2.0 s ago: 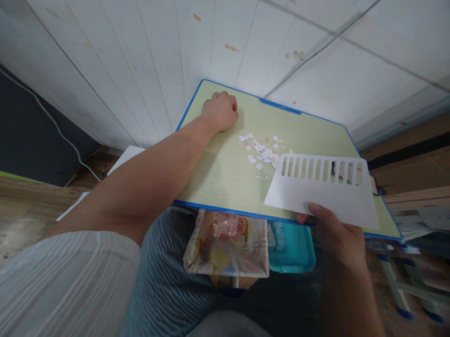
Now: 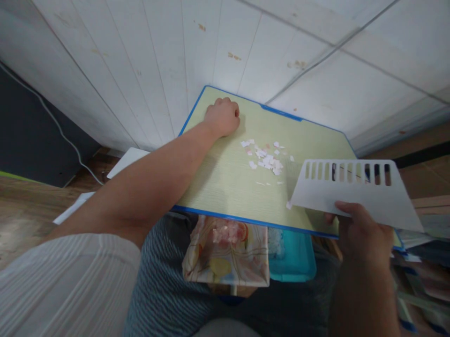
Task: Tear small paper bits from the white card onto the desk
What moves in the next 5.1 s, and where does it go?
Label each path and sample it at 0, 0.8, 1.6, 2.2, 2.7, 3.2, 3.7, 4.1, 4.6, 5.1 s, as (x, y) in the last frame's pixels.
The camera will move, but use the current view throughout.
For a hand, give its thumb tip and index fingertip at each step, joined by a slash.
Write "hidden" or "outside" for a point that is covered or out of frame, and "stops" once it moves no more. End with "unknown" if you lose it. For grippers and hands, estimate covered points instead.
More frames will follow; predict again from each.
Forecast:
white slotted plastic scraper: hidden (340, 180) (342, 183) (351, 181) (352, 182) (351, 182) (355, 173) (354, 174) (353, 175) (342, 181)

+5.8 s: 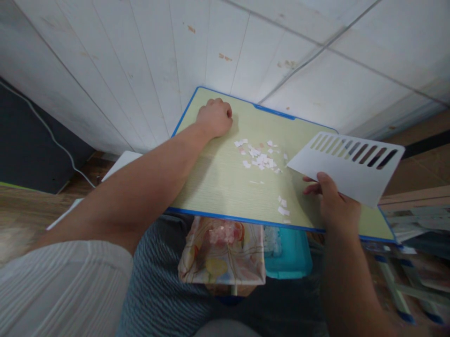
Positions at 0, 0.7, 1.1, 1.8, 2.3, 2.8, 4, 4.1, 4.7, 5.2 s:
white slotted plastic scraper: (347, 166) (361, 172) (349, 166) (339, 161) (337, 158) (330, 158) (342, 163) (344, 164) (340, 162) (334, 164)
left hand: (232, 123)/(232, 118) (230, 121)/(232, 117) (232, 120)/(232, 117) (236, 118)/(233, 118) (241, 117)/(232, 117) (242, 119)/(233, 118) (237, 119)/(232, 118) (238, 120)/(232, 119) (238, 121)/(233, 117) (243, 122)/(233, 120)
right hand: (317, 173)/(312, 178) (327, 180)/(324, 185) (322, 176)/(326, 178) (315, 170)/(318, 172) (310, 168)/(308, 171) (307, 168)/(306, 173) (322, 173)/(328, 180) (323, 174)/(330, 179) (319, 173)/(325, 173) (317, 178)/(327, 181)

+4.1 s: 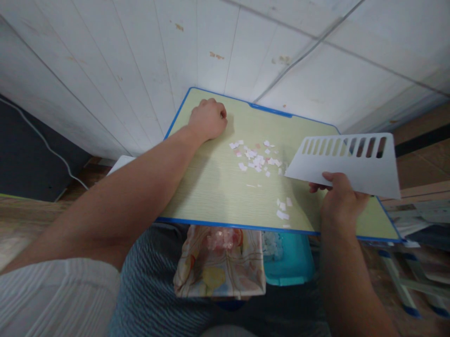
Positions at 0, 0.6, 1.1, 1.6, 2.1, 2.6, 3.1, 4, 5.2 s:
white slotted plastic scraper: (345, 163) (341, 161) (334, 164) (321, 160) (321, 159) (312, 163) (313, 158) hidden (315, 162)
right hand: (323, 174)/(330, 179) (319, 173)/(326, 173) (317, 178)/(328, 181) (302, 175)/(307, 189) (299, 173)/(302, 189) (295, 177)/(302, 187) (292, 174)/(294, 188) unknown

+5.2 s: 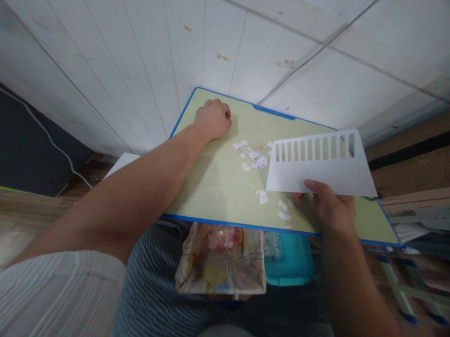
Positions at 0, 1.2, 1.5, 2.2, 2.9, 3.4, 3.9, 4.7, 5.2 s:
white slotted plastic scraper: (318, 165) (316, 167) (315, 168) (313, 167) (304, 162) (313, 174) (311, 174) (313, 167) (310, 173)
left hand: (228, 121)/(232, 119) (230, 122)/(232, 118) (230, 123)/(231, 118) (224, 119)/(226, 119) (197, 145)/(196, 136) (195, 154)/(194, 146) (201, 156)/(202, 146) stops

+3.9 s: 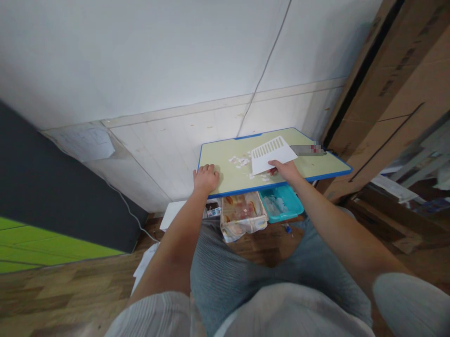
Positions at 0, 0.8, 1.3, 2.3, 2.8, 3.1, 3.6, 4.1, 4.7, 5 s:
white slotted plastic scraper: (272, 154) (274, 151) (273, 154) (274, 154) (271, 150) (250, 158) (241, 166) (239, 169) (276, 153) (271, 160)
right hand: (267, 163)/(270, 162) (268, 159)/(270, 159) (270, 161)/(272, 160) (269, 161)/(272, 160) (270, 159)/(270, 153) (254, 162)/(257, 162) (247, 168)/(252, 166) (247, 174)/(246, 172) (270, 160)/(273, 158) (269, 167)/(272, 170)

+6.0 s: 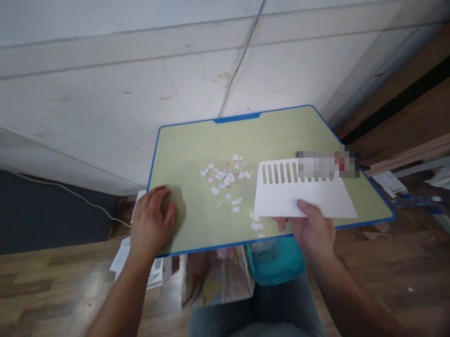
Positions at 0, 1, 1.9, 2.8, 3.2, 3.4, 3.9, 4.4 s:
white slotted plastic scraper: (302, 189) (258, 194) (295, 181) (295, 181) (302, 183) (310, 178) (306, 186) (301, 192)
left hand: (172, 201)/(174, 189) (176, 197)/(178, 187) (176, 196)/(178, 187) (180, 178)/(181, 169) stops
right hand: (293, 196)/(280, 205) (266, 200)/(261, 190) (279, 191)/(280, 195) (276, 201)/(285, 210) (287, 202)/(293, 204) (289, 195)/(295, 198) (287, 207)/(295, 210) (283, 211)/(293, 214)

